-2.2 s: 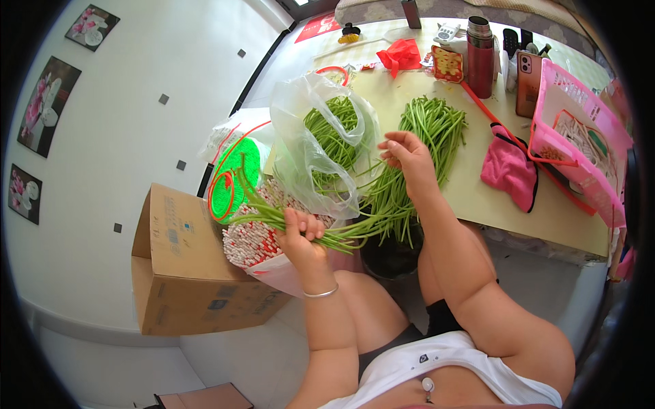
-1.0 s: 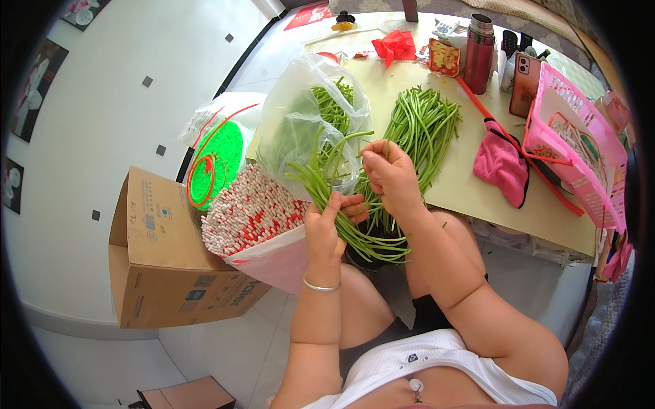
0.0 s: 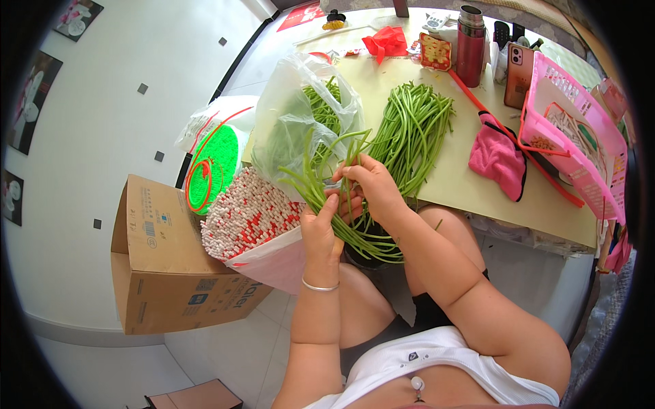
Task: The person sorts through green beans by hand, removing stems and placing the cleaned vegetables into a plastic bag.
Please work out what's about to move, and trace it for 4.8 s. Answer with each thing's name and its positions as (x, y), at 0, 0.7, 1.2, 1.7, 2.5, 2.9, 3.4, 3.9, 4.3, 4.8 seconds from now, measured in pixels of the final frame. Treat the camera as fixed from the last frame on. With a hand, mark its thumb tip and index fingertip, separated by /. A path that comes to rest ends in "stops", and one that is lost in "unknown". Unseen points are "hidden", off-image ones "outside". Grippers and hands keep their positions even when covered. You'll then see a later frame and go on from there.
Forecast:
bunch of long green beans: (340, 213) (343, 209) (346, 210) (345, 211) (351, 211) (348, 211) (343, 212) (354, 211) (351, 211) (357, 208)
left hand: (333, 195)/(333, 189) (331, 192)/(340, 193) (326, 194)/(336, 188) (317, 193)/(323, 191) (329, 192)/(334, 192) (314, 193)/(323, 193) (312, 194)/(318, 188) (316, 193)/(320, 194) (331, 193)/(334, 193) (316, 195)/(320, 193)
right hand: (348, 170)/(342, 173) (336, 183)/(340, 180) (343, 170)/(343, 177) (342, 176)/(341, 180) (354, 152)/(352, 160) (342, 174)/(343, 174) (328, 202)/(329, 198) (359, 158)/(356, 162) (337, 183)/(340, 187) (349, 168)/(347, 170)

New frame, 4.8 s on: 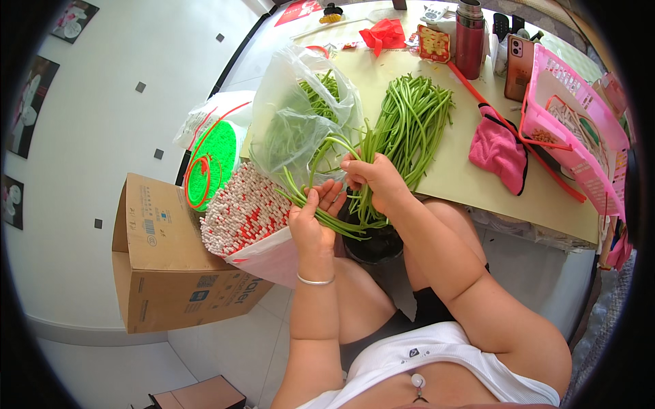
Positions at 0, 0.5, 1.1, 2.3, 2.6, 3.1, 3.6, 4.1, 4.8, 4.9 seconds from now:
bunch of long green beans: (356, 202) (348, 203) (347, 200) (344, 202) (355, 198) (360, 195) (339, 199) (347, 192) stops
left hand: (314, 189)/(318, 187) (314, 187)/(323, 184) (321, 189)/(324, 175) (306, 190)/(310, 176) (309, 190)/(312, 184) (315, 191)/(323, 187) (304, 190)/(312, 183) (314, 190)/(317, 177) (286, 192)/(290, 181) (274, 196)/(277, 184)
right hand: (347, 161)/(345, 163) (329, 192)/(330, 189) (333, 195)/(330, 190) (330, 210)/(330, 203) (340, 173)/(333, 173) (346, 157)/(343, 169) (321, 209)/(316, 191) (327, 192)/(321, 184) (333, 190)/(331, 193) (333, 189)/(332, 190)

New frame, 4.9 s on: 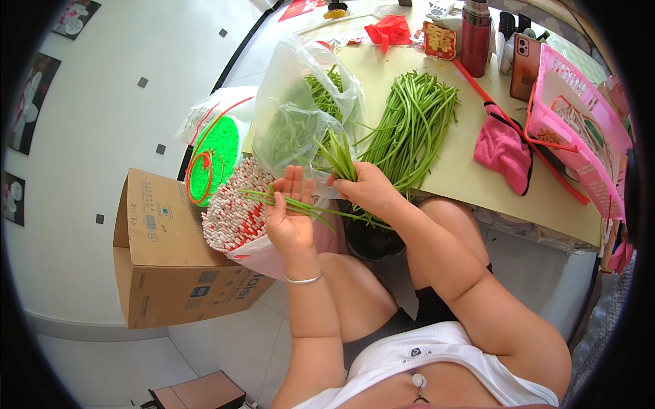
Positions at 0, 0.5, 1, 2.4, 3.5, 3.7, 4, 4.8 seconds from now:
bunch of long green beans: (354, 186) (337, 200) (350, 189) (364, 164) (409, 140) hidden hidden hidden
translucent plastic bag: (309, 108) (309, 108) (309, 108) (309, 108) (309, 108) (309, 108) (314, 109) (334, 106)
left hand: (277, 191)/(280, 180) (281, 193)/(282, 181) (290, 189)/(294, 171) (328, 188)/(332, 161) (361, 194)/(358, 181) (353, 187)/(350, 172) (345, 145)/(345, 139) (289, 127)/(297, 119)
right hand: (336, 185)/(335, 187) (320, 206)/(316, 198) (327, 187)/(326, 186) (344, 159)/(339, 166) (430, 109)/(434, 106) (441, 107)/(453, 103) (428, 100)/(433, 91) (359, 119)/(368, 82)

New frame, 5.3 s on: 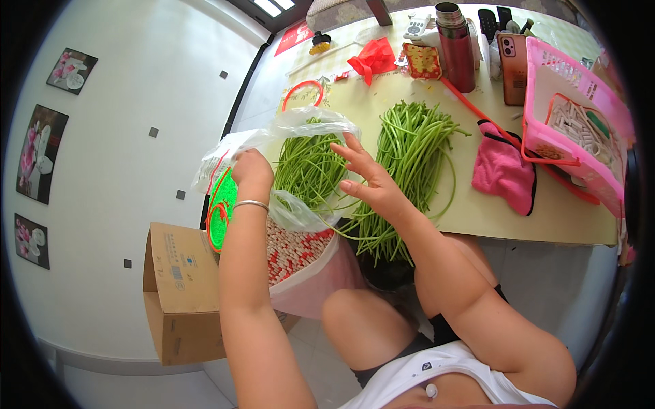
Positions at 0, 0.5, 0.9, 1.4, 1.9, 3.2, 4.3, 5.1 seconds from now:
translucent plastic bag: (302, 167) (305, 158) (308, 170) (308, 170) (308, 170) (308, 170) (299, 182) (297, 184)
bunch of long green beans: hidden hidden (302, 166) (295, 162) (291, 149) (274, 176) (133, 195) (299, 292)
left hand: (264, 165)/(256, 162) (296, 150)/(289, 150) (299, 155)/(291, 151) (291, 151)/(287, 145) (276, 159)/(269, 151) (264, 199)/(264, 188) (110, 168)/(121, 178) (271, 260)/(285, 265)
right hand: (344, 185)/(337, 145) (341, 192)/(329, 157) (341, 192)/(329, 160) (345, 186)/(335, 153) (348, 178)/(346, 136) (361, 177)/(347, 140) (363, 156)/(347, 159) (339, 193)/(322, 187)

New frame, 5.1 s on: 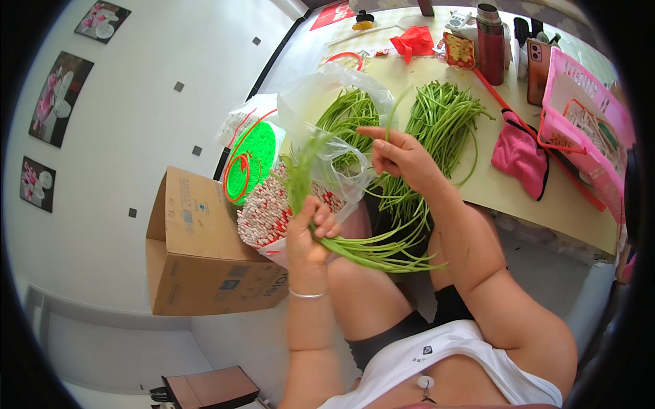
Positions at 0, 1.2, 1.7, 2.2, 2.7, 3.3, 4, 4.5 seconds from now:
bunch of long green beans: (322, 233) (342, 229) (341, 228) (342, 230) (341, 230) (341, 231) (352, 221) (362, 219)
left hand: (301, 197)/(313, 204) (325, 219)/(337, 205) (337, 224)/(335, 207) (337, 224)/(336, 212) (337, 225)/(335, 212) (332, 226)/(332, 213) (356, 226)/(353, 214) (360, 232)/(361, 221)
right hand: (377, 141)/(361, 136) (339, 232)/(341, 220) (345, 224)/(347, 225) (351, 210)/(345, 215) (350, 215)/(346, 223) (363, 227)/(358, 232) (355, 203)/(355, 206) (376, 168)/(374, 174)

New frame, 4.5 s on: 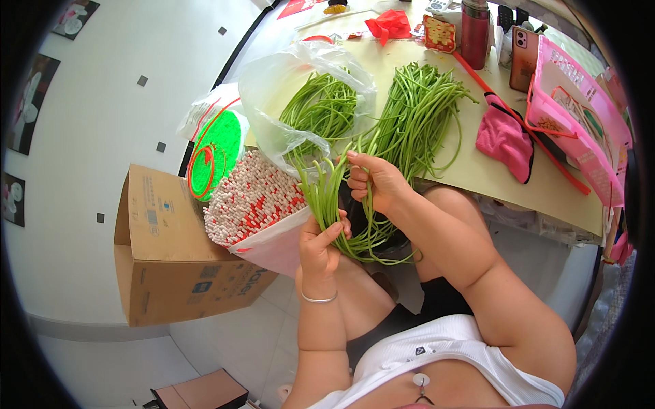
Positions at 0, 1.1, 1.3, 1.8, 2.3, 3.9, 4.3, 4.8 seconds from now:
left hand: (337, 224)/(337, 212) (329, 219)/(329, 209) (331, 219)/(329, 207) (325, 216)/(327, 206) (324, 214)/(329, 206) (329, 213)/(331, 207) (322, 208)/(325, 202) (324, 207)/(332, 205)
right hand: (351, 153)/(349, 160) (338, 171)/(337, 174) (336, 177)/(337, 175) (338, 180)/(336, 178) (332, 187)/(335, 186) (336, 180)/(334, 178) (334, 180)/(332, 183) (333, 186)/(333, 185)

